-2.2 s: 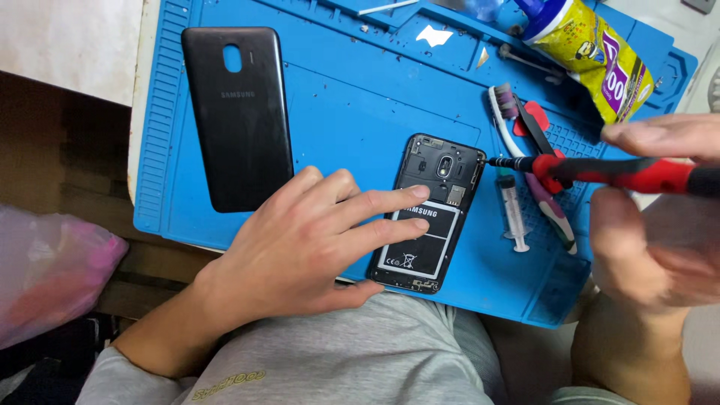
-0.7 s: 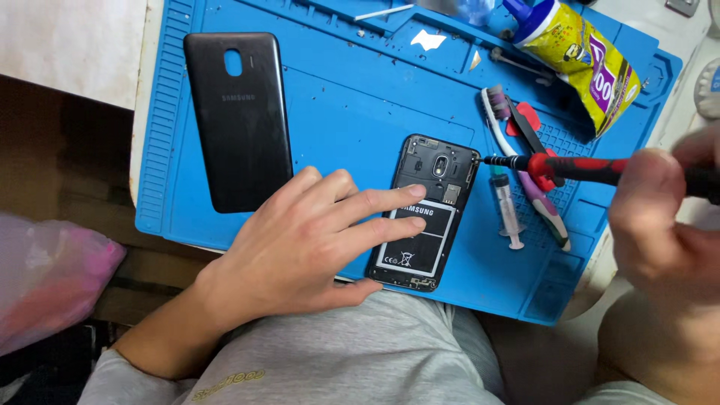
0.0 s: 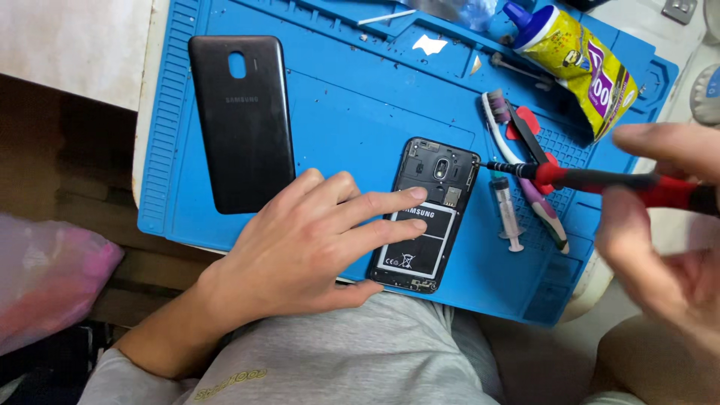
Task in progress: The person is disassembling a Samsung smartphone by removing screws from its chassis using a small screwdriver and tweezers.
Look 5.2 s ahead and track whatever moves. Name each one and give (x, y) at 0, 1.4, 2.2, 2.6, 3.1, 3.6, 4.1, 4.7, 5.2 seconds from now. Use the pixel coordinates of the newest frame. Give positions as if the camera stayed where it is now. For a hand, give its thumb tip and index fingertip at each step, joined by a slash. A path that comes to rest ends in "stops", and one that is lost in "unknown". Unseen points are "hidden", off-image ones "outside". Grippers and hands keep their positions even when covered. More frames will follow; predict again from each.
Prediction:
red and black screwdriver: (613, 183) (611, 189) (612, 183) (610, 194) (597, 180) (587, 188) (582, 185) (588, 189) (590, 187)
right hand: (608, 196)/(616, 143) (600, 205)/(657, 145) (593, 212)/(646, 136) (589, 224)/(643, 140) (570, 211)/(618, 149) (571, 206)/(596, 140) (574, 217)/(611, 150) (574, 212)/(621, 150) (583, 209)/(617, 147)

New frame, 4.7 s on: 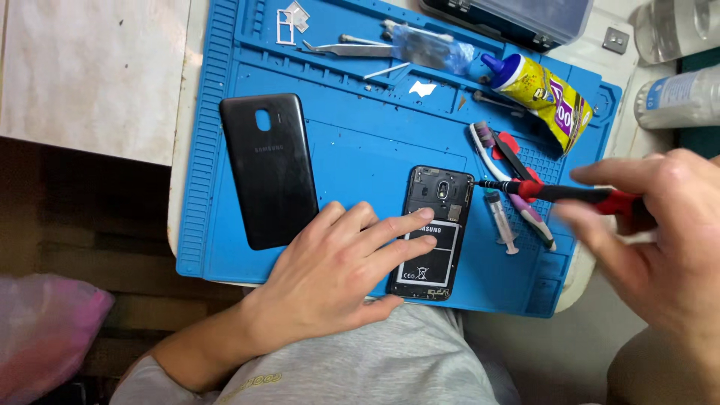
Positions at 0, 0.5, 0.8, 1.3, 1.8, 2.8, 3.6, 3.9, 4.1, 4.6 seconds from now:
red and black screwdriver: (568, 195) (569, 193) (560, 191) (557, 197) (565, 199) (568, 183) (564, 184) (563, 189) (541, 192) (547, 186)
left hand: (399, 299)/(428, 237) (399, 298)/(428, 239) (399, 297)/(428, 238) (395, 299)/(431, 236) (398, 299)/(436, 237) (417, 280)/(432, 241) stops
right hand: (560, 214)/(590, 162) (566, 211)/(586, 159) (553, 197)/(585, 171) (555, 200)/(569, 185) (550, 192)/(575, 178) (546, 187)/(573, 166) (535, 182)/(566, 170) (553, 196)/(566, 167) (554, 175)/(573, 172) (554, 188)/(561, 172)

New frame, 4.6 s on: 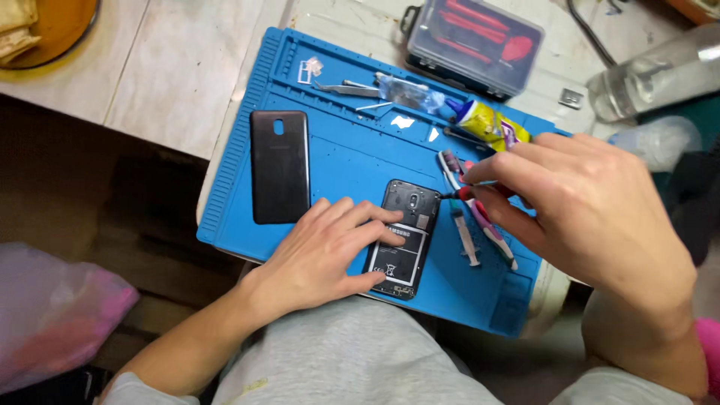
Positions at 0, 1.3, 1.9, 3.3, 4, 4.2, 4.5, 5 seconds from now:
red and black screwdriver: (475, 192) (499, 203) (499, 201) (507, 202) (510, 205) (510, 207) (510, 206) (515, 207)
right hand: (479, 194)/(485, 182) (495, 200)/(509, 178) (494, 203)/(518, 178) (509, 200)/(535, 190) (530, 202)/(546, 201) (528, 203)/(546, 203) (529, 203)/(545, 203) (534, 203)/(551, 203)

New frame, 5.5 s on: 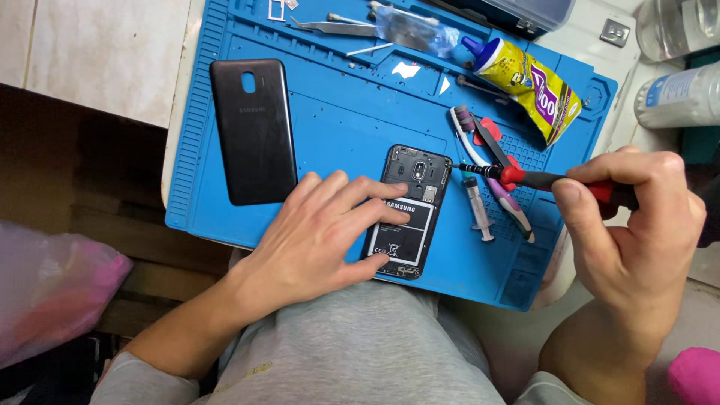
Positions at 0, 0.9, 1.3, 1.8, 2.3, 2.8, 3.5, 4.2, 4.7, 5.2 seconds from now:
red and black screwdriver: (542, 180) (531, 173) (538, 169) (533, 165) (532, 165) (531, 165) (532, 170) (541, 169) stops
right hand: (566, 177)/(588, 177) (532, 174)/(569, 153) (544, 174)/(570, 144) (522, 165)/(565, 143) (534, 158)/(566, 139) (536, 164)/(559, 139) (532, 166)/(548, 148) (549, 165)/(578, 148) (550, 168)/(578, 157) (554, 167)/(584, 155)

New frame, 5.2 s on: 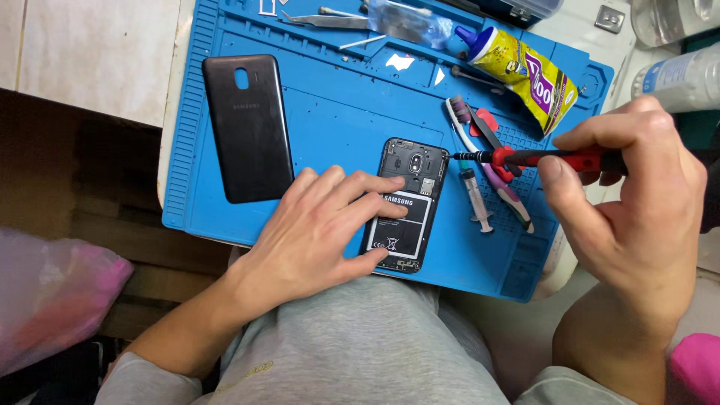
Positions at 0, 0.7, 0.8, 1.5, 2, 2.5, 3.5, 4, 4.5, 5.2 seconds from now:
red and black screwdriver: (538, 159) (540, 158) (554, 156) (462, 227) (411, 187) (378, 176) stops
black curved tweezers: (488, 135) (488, 135) (488, 135) (488, 135) (488, 135) (491, 146) (489, 144) (512, 186) (509, 194) (571, 176)
left hand: (383, 252)/(395, 215) (383, 252)/(395, 216) (383, 252)/(395, 215) (453, 251)/(457, 236) (402, 208)/(402, 197) (366, 179)/(381, 162) (363, 177)/(380, 166) (359, 178)/(378, 169) stops
right hand: (547, 155)/(577, 142) (552, 157)/(580, 142) (555, 161)/(592, 142) (442, 276)/(449, 290) (511, 184)/(526, 172) (492, 161)/(510, 150) (497, 151)/(506, 150) (517, 194)/(530, 177) (497, 185)/(490, 161) (562, 180)/(570, 167)

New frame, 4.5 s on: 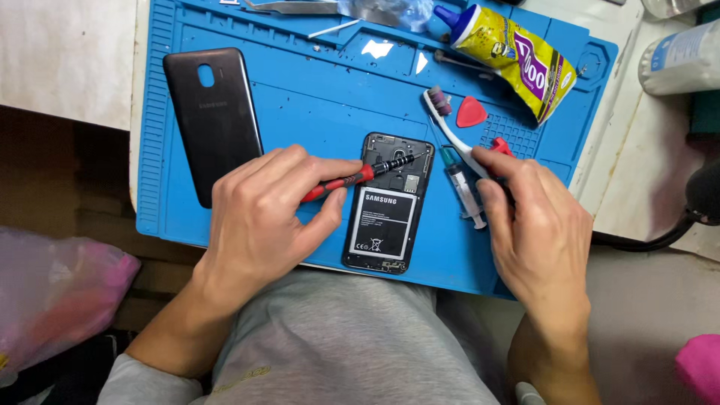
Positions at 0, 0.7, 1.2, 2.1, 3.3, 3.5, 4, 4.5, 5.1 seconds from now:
red and black screwdriver: (353, 179) (351, 179) (350, 177) (351, 177) (353, 179) (353, 177) (340, 169) (310, 171) (298, 165)
black curved tweezers: (501, 189) (568, 169) (495, 183) (487, 179) (560, 199) (555, 204) (542, 210) (498, 213) (510, 198)
left hand: (337, 179)/(354, 170) (334, 179)/(352, 172) (332, 176)/(352, 168) (333, 177)/(351, 169) (335, 178)/(353, 171) (336, 177)/(353, 168) (330, 170)/(338, 157) (296, 171)/(303, 161) (285, 173)/(296, 159)
right hand: (486, 181)/(479, 155) (558, 174)/(566, 159) (477, 181)/(482, 172) (475, 178)/(481, 176) (547, 194)/(554, 188) (545, 199)/(552, 195) (532, 204)/(541, 199) (474, 202)/(486, 196) (508, 198)/(512, 190)

